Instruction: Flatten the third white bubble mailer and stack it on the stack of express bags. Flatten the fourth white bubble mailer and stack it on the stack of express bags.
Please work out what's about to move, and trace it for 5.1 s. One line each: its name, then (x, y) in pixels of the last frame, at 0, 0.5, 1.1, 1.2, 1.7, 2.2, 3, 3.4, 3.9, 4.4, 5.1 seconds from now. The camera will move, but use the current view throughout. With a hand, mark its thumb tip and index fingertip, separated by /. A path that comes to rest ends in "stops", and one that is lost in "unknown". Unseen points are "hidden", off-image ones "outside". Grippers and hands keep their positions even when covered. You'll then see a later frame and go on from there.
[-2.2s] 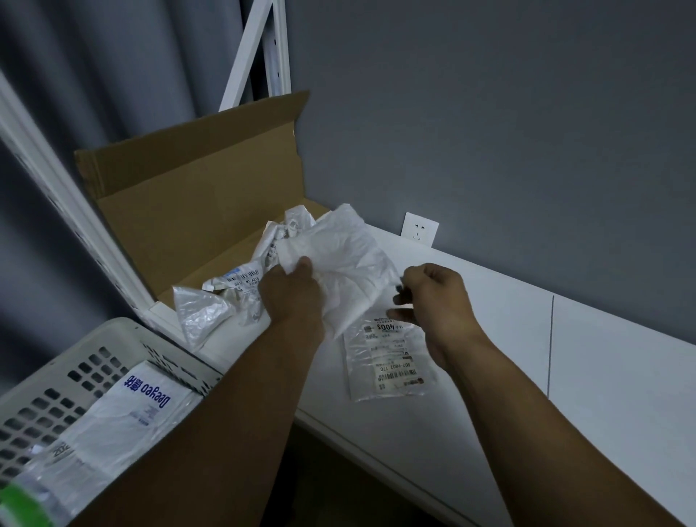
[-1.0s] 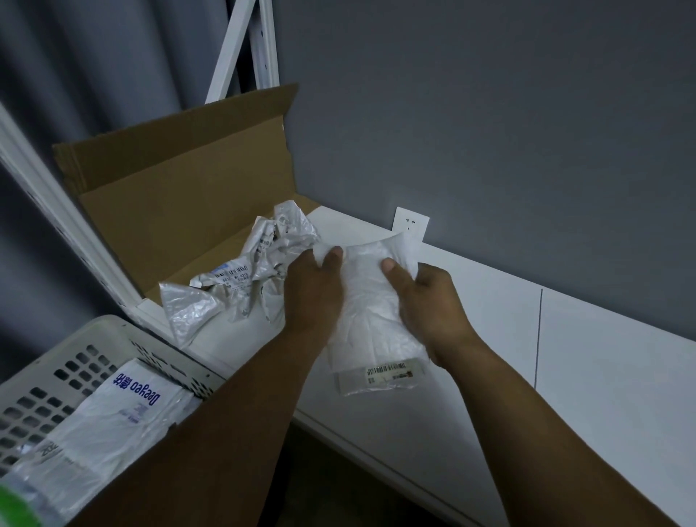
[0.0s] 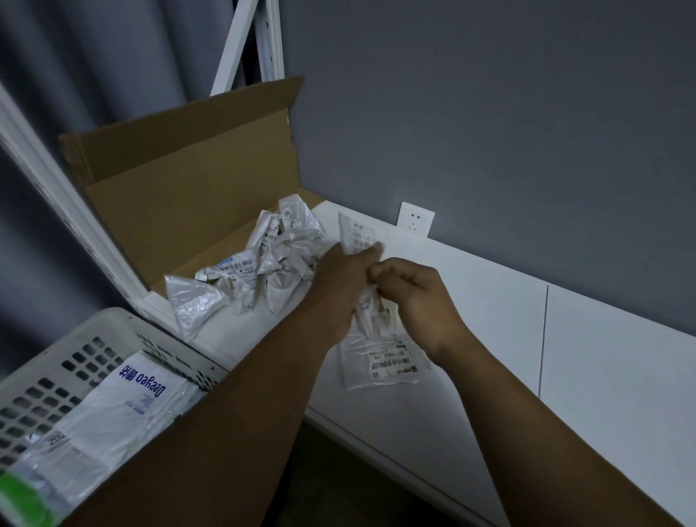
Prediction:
white bubble mailer with yellow mark: (364, 272) (389, 290) (381, 334) (374, 334) (349, 334) (356, 327) (363, 344) stops
white bubble mailer with barcode label: (309, 255) (309, 255) (309, 255) (309, 255) (309, 255) (309, 255) (309, 255) (325, 264) (332, 263) (350, 290) (372, 282)
left hand: (380, 243)/(382, 250) (385, 281)/(379, 277) (350, 342)/(349, 347) (349, 341)/(344, 346) (351, 338)/(341, 346) (343, 339)/(337, 353) (312, 256)/(282, 255) (306, 254)/(303, 251) (322, 249)/(320, 258) (306, 231)/(311, 242) (362, 233)/(360, 247)
right hand: (378, 273)/(368, 282) (409, 268)/(410, 281) (408, 305)/(420, 324) (403, 311)/(417, 328) (361, 315)/(367, 291) (346, 331)/(356, 306) (347, 324)/(364, 293) (348, 315)/(362, 290) (348, 271)/(361, 237) (396, 271)/(399, 278) (382, 267)/(379, 287)

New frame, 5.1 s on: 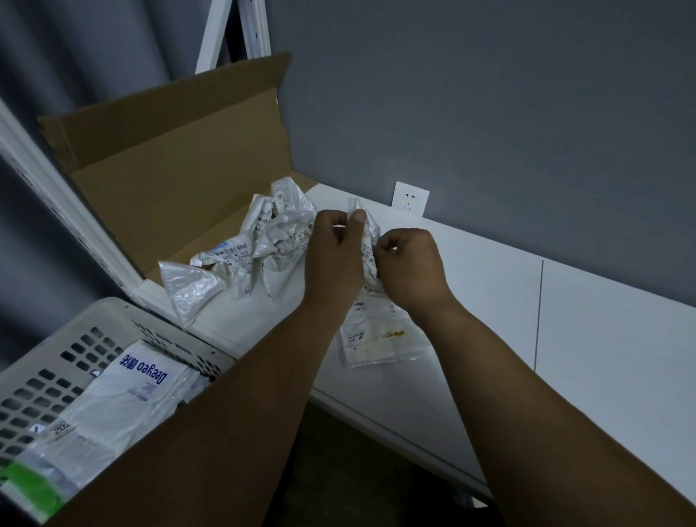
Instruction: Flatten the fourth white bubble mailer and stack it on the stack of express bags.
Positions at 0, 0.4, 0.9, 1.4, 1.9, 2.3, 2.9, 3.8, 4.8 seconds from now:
white bubble mailer with barcode label: (368, 250) (377, 265) (376, 274) (378, 270) (380, 273) (378, 280) (372, 313) (361, 311) (358, 311)
left hand: (356, 209)/(355, 224) (347, 210)/(357, 250) (343, 214)/(345, 250) (355, 210)/(348, 253) (341, 216)/(338, 249) (333, 238)/(335, 254) (332, 310)/(337, 312) (343, 313)/(341, 309) (316, 305)/(308, 300)
right hand: (378, 243)/(376, 264) (383, 234)/(383, 262) (395, 224)/(400, 252) (387, 245)/(389, 258) (393, 233)/(393, 241) (386, 246)/(389, 262) (399, 277)/(414, 285) (344, 306)/(349, 280) (339, 315)/(351, 283)

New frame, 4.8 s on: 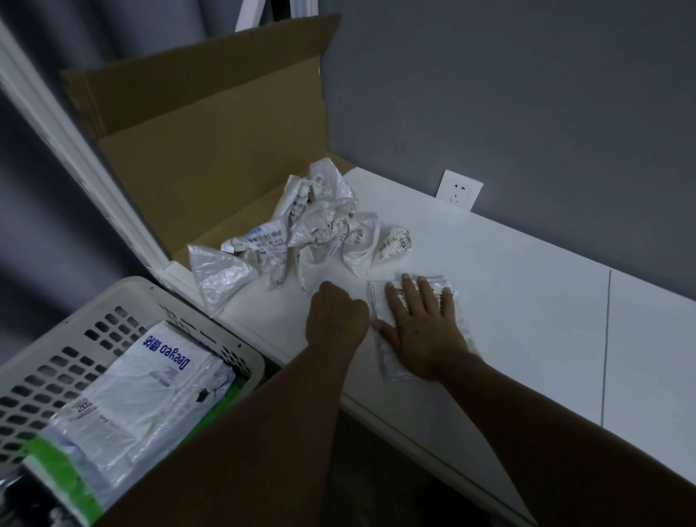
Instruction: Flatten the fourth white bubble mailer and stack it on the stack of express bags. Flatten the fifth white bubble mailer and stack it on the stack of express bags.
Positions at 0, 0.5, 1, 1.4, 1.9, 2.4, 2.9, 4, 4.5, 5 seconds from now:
white bubble mailer with blue 3005 label: (260, 241) (260, 241) (260, 241) (261, 238) (291, 188) (399, 229) (405, 249) (420, 243) (401, 233) (391, 232)
white bubble mailer with 3002 label: (217, 275) (212, 260) (226, 270) (234, 271) (246, 261) (334, 287) (342, 295) hidden hidden hidden
left hand: (353, 304)/(343, 297) (233, 261)/(181, 247) (204, 274)/(197, 270) (211, 274)/(207, 270) (226, 262)/(227, 269) (320, 290)/(314, 298) (324, 289)/(288, 274) (410, 230)/(425, 232) (377, 216)/(375, 221) (359, 227)/(356, 237)
right hand: (378, 318)/(391, 282) (342, 301)/(362, 265) (322, 298)/(339, 265) (265, 288)/(265, 258) (308, 255)/(300, 209) (415, 267)/(409, 232) (434, 284)/(424, 260) (419, 257)/(409, 263) (445, 246)/(423, 250) (454, 247)/(435, 262)

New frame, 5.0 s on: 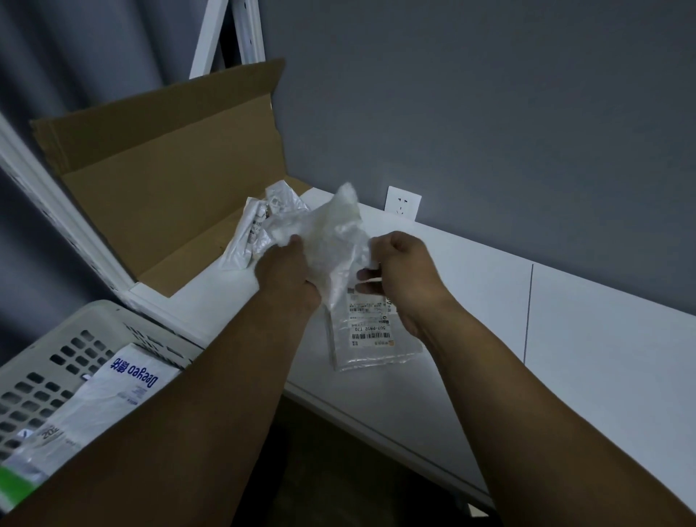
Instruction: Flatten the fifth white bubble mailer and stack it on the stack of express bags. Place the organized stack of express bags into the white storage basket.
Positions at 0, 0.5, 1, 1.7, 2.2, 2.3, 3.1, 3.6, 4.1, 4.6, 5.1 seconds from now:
white bubble mailer with blue 3005 label: (332, 241) (361, 256) (380, 246) (373, 295) (367, 313) (368, 317) (361, 320) (361, 322) (363, 323) (359, 311) (319, 321)
left hand: (302, 238)/(303, 247) (321, 218)/(325, 239) (359, 205)/(354, 227) (336, 263)/(343, 286) (317, 310)/(323, 314) (336, 316)/(329, 319) (343, 319)/(333, 322) (343, 318)/(328, 324) (342, 330)/(336, 328) (350, 317)/(343, 315) (276, 283)/(278, 277)
right hand: (375, 248)/(361, 262) (381, 258)/(392, 263) (392, 240)/(389, 248) (385, 263)/(402, 279) (370, 275)/(388, 295) (372, 281)/(393, 297) (364, 292)/(387, 284) (337, 313)/(349, 285) (343, 318)/(352, 291) (349, 304)/(357, 277) (321, 273)/(332, 271)

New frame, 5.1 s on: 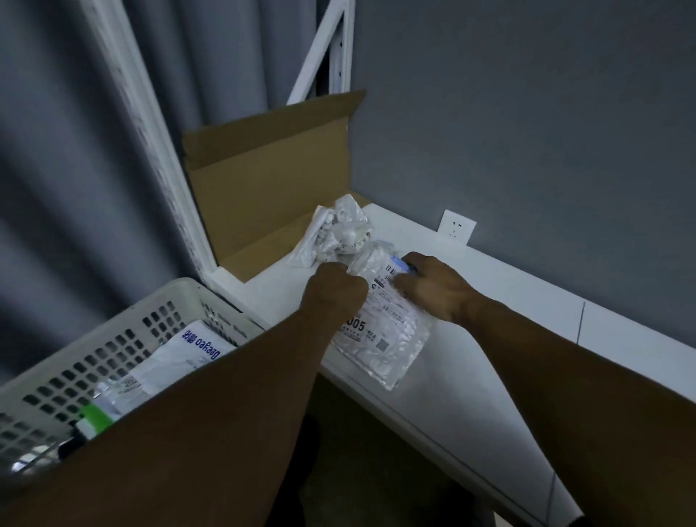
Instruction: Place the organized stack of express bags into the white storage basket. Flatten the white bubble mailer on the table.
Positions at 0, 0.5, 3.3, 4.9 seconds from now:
white bubble mailer with blue 3005 label: (381, 317) (219, 282) (181, 344) (181, 344)
stack of flattened express bags: (376, 335) (229, 301) (189, 357) (189, 357)
white bubble mailer with 3002 label: (341, 299) (341, 299) (334, 288) (386, 258)
left hand: (346, 280)/(345, 275) (173, 269)/(176, 276) (316, 281)/(313, 281) unknown
right hand: (386, 276)/(394, 276) (249, 256)/(251, 255) (340, 285)/(345, 269) (419, 244)/(409, 262)

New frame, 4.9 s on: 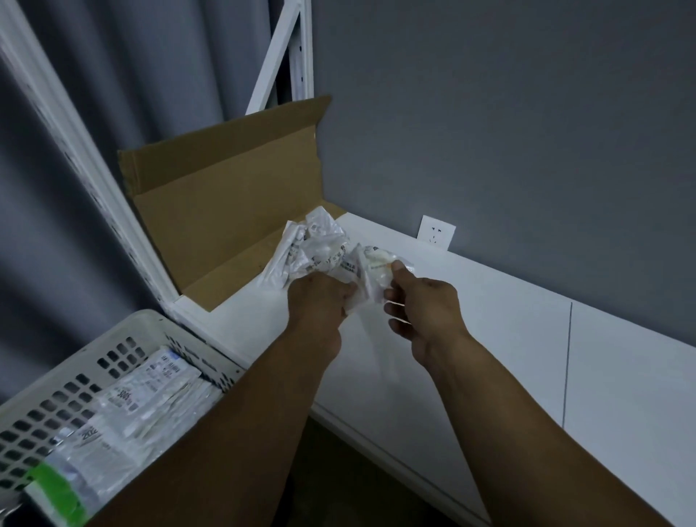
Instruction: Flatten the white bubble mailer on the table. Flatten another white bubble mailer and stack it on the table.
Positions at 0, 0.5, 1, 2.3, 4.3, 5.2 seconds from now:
white bubble mailer with 3002 label: (364, 278) (377, 290) (373, 281) (383, 350) (394, 374) (390, 390)
right hand: (397, 264)/(388, 284) (434, 269)/(425, 272) (394, 276)/(406, 295) (429, 302)/(420, 298) (354, 360)/(372, 328) (373, 308)/(376, 288)

